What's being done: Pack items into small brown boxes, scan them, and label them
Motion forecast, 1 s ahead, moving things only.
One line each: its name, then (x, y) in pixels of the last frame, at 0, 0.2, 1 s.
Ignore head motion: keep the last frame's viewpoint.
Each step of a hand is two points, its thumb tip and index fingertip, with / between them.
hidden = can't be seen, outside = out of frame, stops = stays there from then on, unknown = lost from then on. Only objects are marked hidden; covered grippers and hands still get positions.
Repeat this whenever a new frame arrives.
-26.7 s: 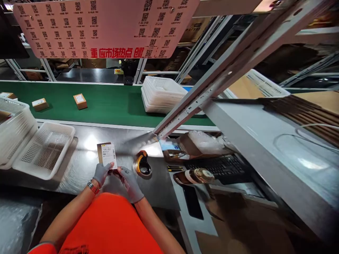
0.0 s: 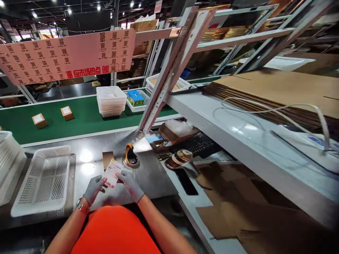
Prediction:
white shipping label: (112, 172) (115, 176) (126, 179)
left hand: (110, 180)/(110, 184) (122, 190)/(119, 191) (137, 189)/(132, 189)

